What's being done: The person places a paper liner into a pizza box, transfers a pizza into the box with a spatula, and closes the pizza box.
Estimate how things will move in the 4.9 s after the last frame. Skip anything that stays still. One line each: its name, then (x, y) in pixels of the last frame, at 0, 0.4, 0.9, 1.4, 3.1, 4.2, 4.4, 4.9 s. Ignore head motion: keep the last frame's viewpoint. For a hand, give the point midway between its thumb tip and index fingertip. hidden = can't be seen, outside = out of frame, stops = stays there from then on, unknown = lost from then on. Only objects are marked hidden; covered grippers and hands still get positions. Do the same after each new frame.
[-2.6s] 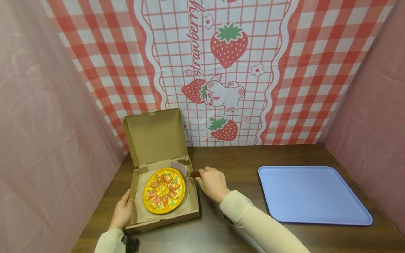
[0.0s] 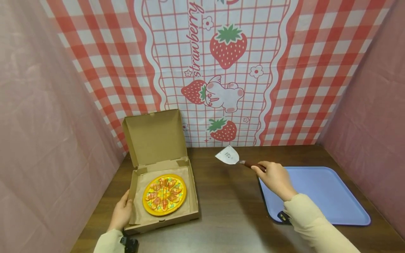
metal spatula with wooden handle: (244, 163) (266, 168) (301, 182) (331, 196) hidden (342, 202) stops
right hand: (257, 167) (279, 174) (315, 188) (348, 205) unknown

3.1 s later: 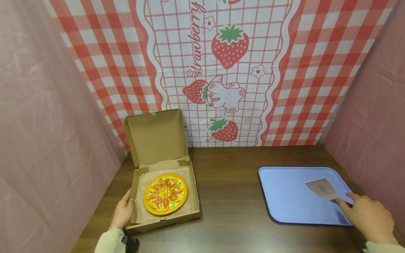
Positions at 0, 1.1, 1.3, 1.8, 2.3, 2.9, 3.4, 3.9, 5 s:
cardboard pizza box: (162, 175) (162, 175) (162, 175) (162, 175) (162, 175) (163, 175) (167, 175) (173, 176) (191, 176)
toy pizza: (166, 194) (166, 194) (166, 194) (166, 194) (166, 194) (167, 195) (171, 196) (175, 196) (193, 197)
brown paper liner: (143, 214) (143, 214) (143, 214) (143, 214) (143, 214) (144, 214) (148, 215) (152, 216) (169, 215)
left hand: (136, 192) (135, 193) (135, 192) (136, 192) (136, 192) (136, 192) (141, 193) (147, 191) (165, 190)

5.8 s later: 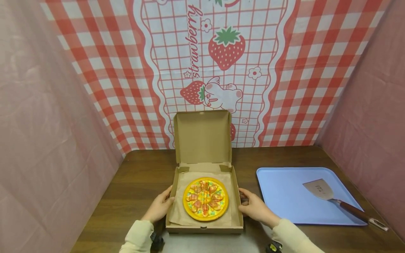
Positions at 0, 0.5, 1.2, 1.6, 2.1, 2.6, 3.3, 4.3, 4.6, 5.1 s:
cardboard pizza box: (204, 177) (212, 178) (217, 178) (217, 178) (217, 178) (217, 178) (218, 177) (218, 178) stops
toy pizza: (206, 199) (213, 200) (218, 200) stops
brown paper liner: (182, 217) (189, 218) (195, 219) stops
left hand: (178, 191) (186, 191) (191, 193) (191, 192) (184, 175) (190, 163) (194, 160) (193, 162) (192, 159) (190, 159)
right hand: (242, 198) (250, 199) (257, 200) (256, 200) (258, 180) (250, 156) (244, 156) (247, 158) (250, 156) (253, 152)

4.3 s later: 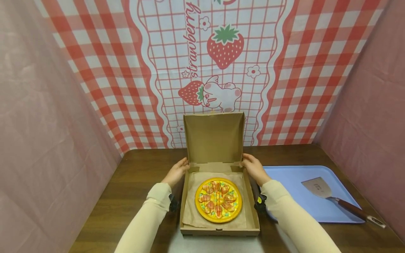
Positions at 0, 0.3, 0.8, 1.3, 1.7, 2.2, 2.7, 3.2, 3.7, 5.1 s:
cardboard pizza box: (216, 177) (217, 178) (217, 180) (218, 181) (218, 184) (218, 190) (218, 194) stops
left hand: (191, 161) (190, 158) (189, 159) (187, 158) (186, 160) (186, 163) (187, 169) (188, 174) (184, 178) (193, 201)
right hand: (246, 157) (249, 155) (251, 151) (252, 153) (252, 157) (250, 162) (253, 166) (254, 171) (257, 177) (251, 204)

